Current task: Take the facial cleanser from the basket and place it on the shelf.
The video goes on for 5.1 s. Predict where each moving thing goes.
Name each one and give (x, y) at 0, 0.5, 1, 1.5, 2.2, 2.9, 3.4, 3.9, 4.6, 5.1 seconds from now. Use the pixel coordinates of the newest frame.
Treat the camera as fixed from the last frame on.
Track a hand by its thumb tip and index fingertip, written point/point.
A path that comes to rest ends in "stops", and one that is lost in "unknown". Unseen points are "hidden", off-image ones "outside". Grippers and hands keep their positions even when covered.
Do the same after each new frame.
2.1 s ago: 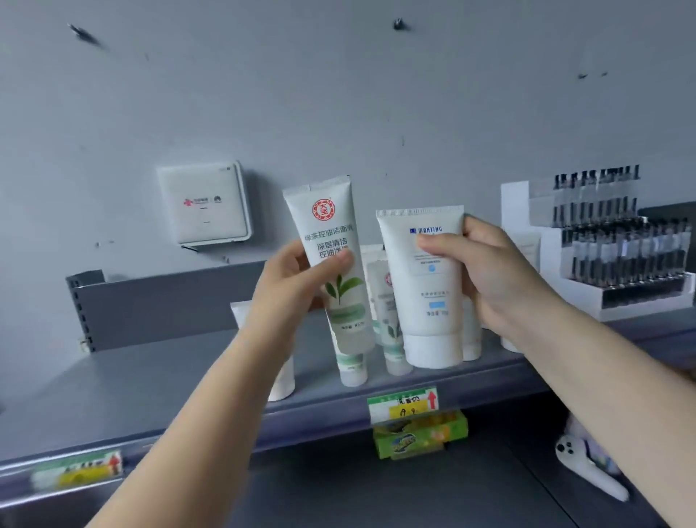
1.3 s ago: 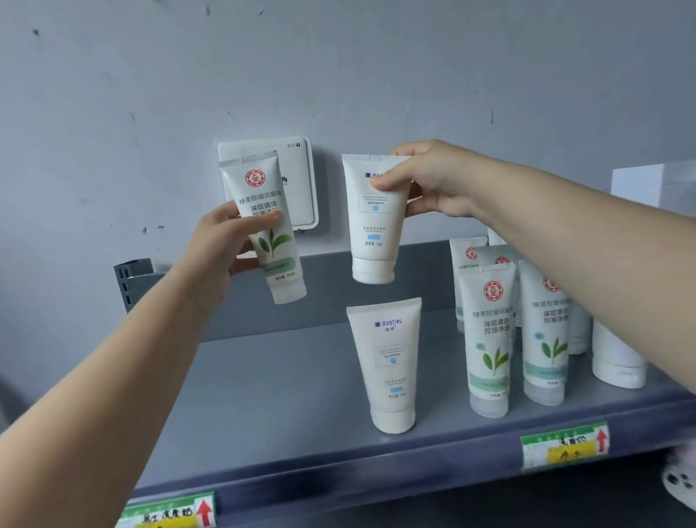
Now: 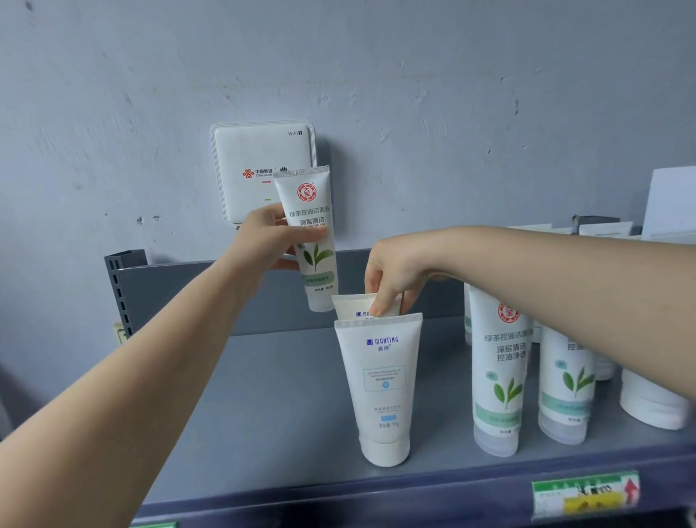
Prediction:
white green-tea cleanser tube: (310, 237) (405, 205) (473, 268) (469, 283) (460, 312) stops
left hand: (324, 231)/(322, 220) (411, 203)/(402, 192) (439, 227)/(431, 223) (440, 269)/(437, 266) (447, 244)/(440, 235) outside/(682, 214) outside outside outside outside
right hand: (371, 315)/(369, 308) (415, 138)/(415, 127) (451, 226)/(457, 223) (453, 267)/(461, 262) (459, 238)/(457, 232) outside outside unknown

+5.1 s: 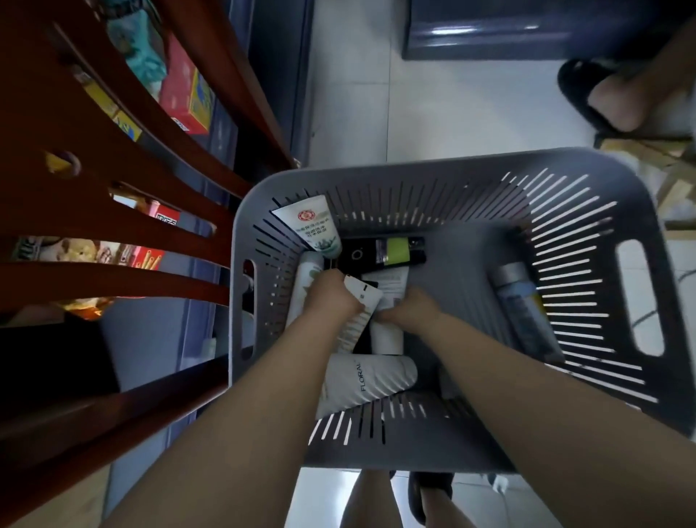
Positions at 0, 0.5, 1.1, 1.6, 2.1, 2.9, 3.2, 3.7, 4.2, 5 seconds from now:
white green-tea cleanser tube: (356, 312) (346, 295) (394, 355) hidden hidden hidden hidden hidden hidden hidden
white Manting cleanser tube: (388, 308) (413, 296) (640, 175) hidden hidden hidden hidden hidden hidden hidden
left hand: (355, 300)/(346, 287) (357, 279)/(349, 258) (318, 126)/(387, 189) unknown
right hand: (371, 313)/(379, 304) (403, 309)/(415, 293) (565, 39)/(496, 157) unknown

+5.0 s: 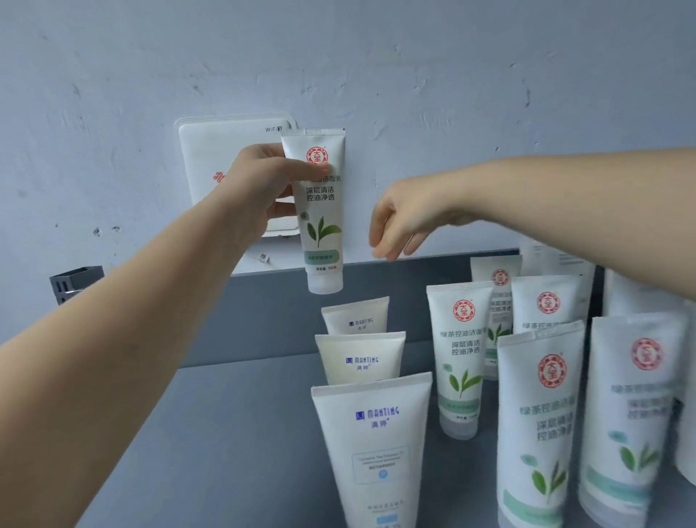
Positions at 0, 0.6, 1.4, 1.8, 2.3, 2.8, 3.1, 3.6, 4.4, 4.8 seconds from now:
white green-tea cleanser tube: (319, 212) (435, 253) (432, 276) (432, 276) (432, 276) hidden hidden hidden hidden hidden
left hand: (329, 174)/(326, 164) (439, 227)/(429, 223) (422, 239)/(413, 246) (482, 190)/(478, 175) outside outside outside outside outside unknown
right hand: (372, 257)/(372, 251) (434, 211)/(442, 210) (460, 233)/(456, 229) (576, 182)/(566, 177) outside unknown

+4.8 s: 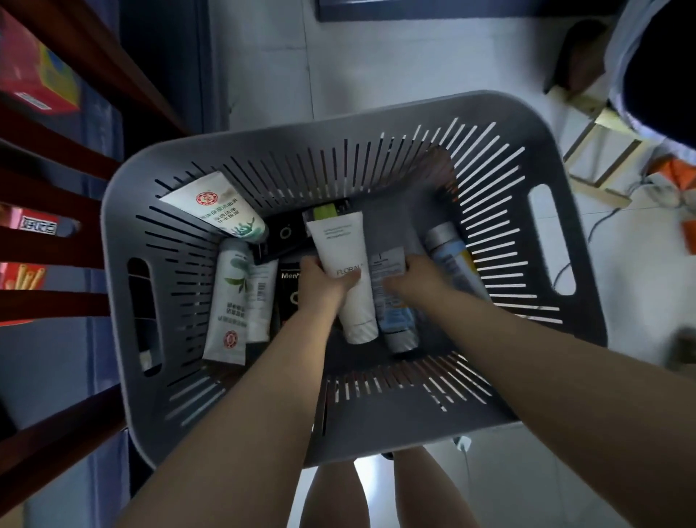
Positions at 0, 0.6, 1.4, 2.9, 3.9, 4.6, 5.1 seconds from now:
white Floral cleanser tube: (347, 275) (304, 237) hidden hidden hidden hidden hidden
Nivea Men cleanser tube: (394, 299) (435, 235) hidden hidden hidden hidden hidden
left hand: (357, 269)/(327, 261) (317, 214)/(280, 175) unknown
right hand: (385, 277)/(387, 272) (444, 94)/(382, 167) unknown

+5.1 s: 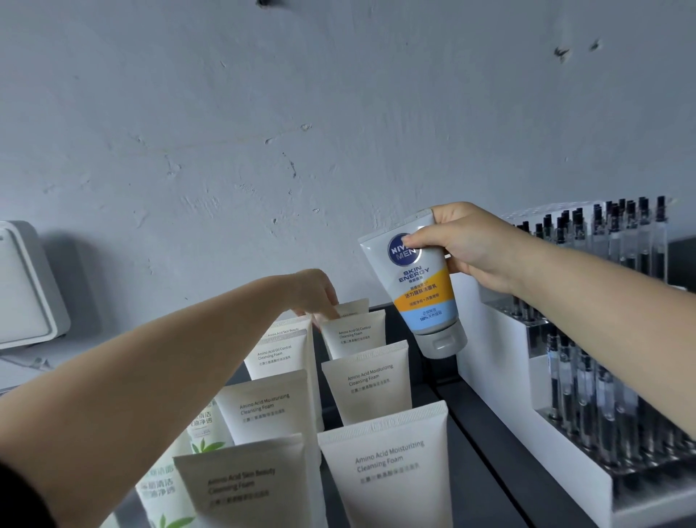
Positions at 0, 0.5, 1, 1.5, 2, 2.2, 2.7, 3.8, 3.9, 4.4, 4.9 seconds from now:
Nivea Men cleanser tube: (416, 284) (330, 212) outside outside outside outside outside hidden hidden hidden hidden
left hand: (335, 318)/(335, 320) (293, 202)/(296, 182) outside outside outside outside outside unknown
right hand: (399, 244)/(399, 241) (314, 155)/(321, 146) outside outside outside outside outside outside outside unknown

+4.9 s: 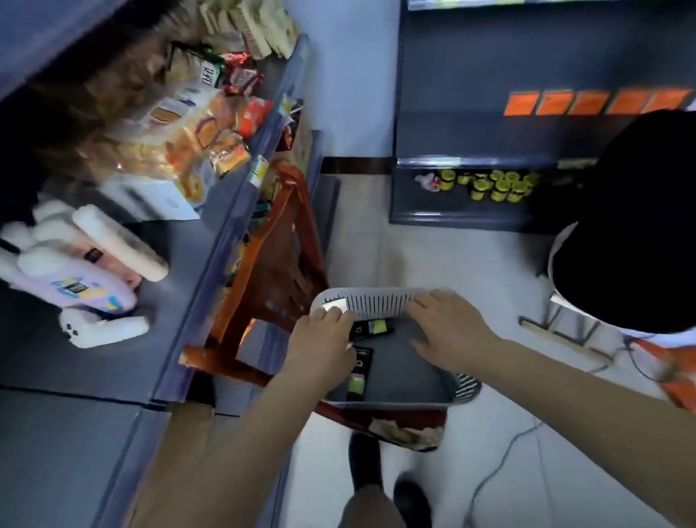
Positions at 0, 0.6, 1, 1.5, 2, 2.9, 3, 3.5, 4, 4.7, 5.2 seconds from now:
black and green Mentholatum tube with red label: (358, 373) (358, 373) (362, 366) (367, 379) (365, 355) outside hidden hidden hidden hidden hidden
black and green Mentholatum tube with purple label: (371, 328) (371, 328) (366, 329) (384, 348) (391, 347) (41, 383) hidden hidden hidden hidden hidden
left hand: (350, 346)/(350, 312) (359, 346)/(358, 338) (362, 371)/(360, 365) (375, 380)/(361, 367) (370, 357)/(362, 347) outside unknown
right hand: (406, 333)/(403, 307) (387, 337)/(388, 327) (374, 340)/(369, 321) (388, 355)/(393, 344) (388, 344)/(388, 337) outside unknown

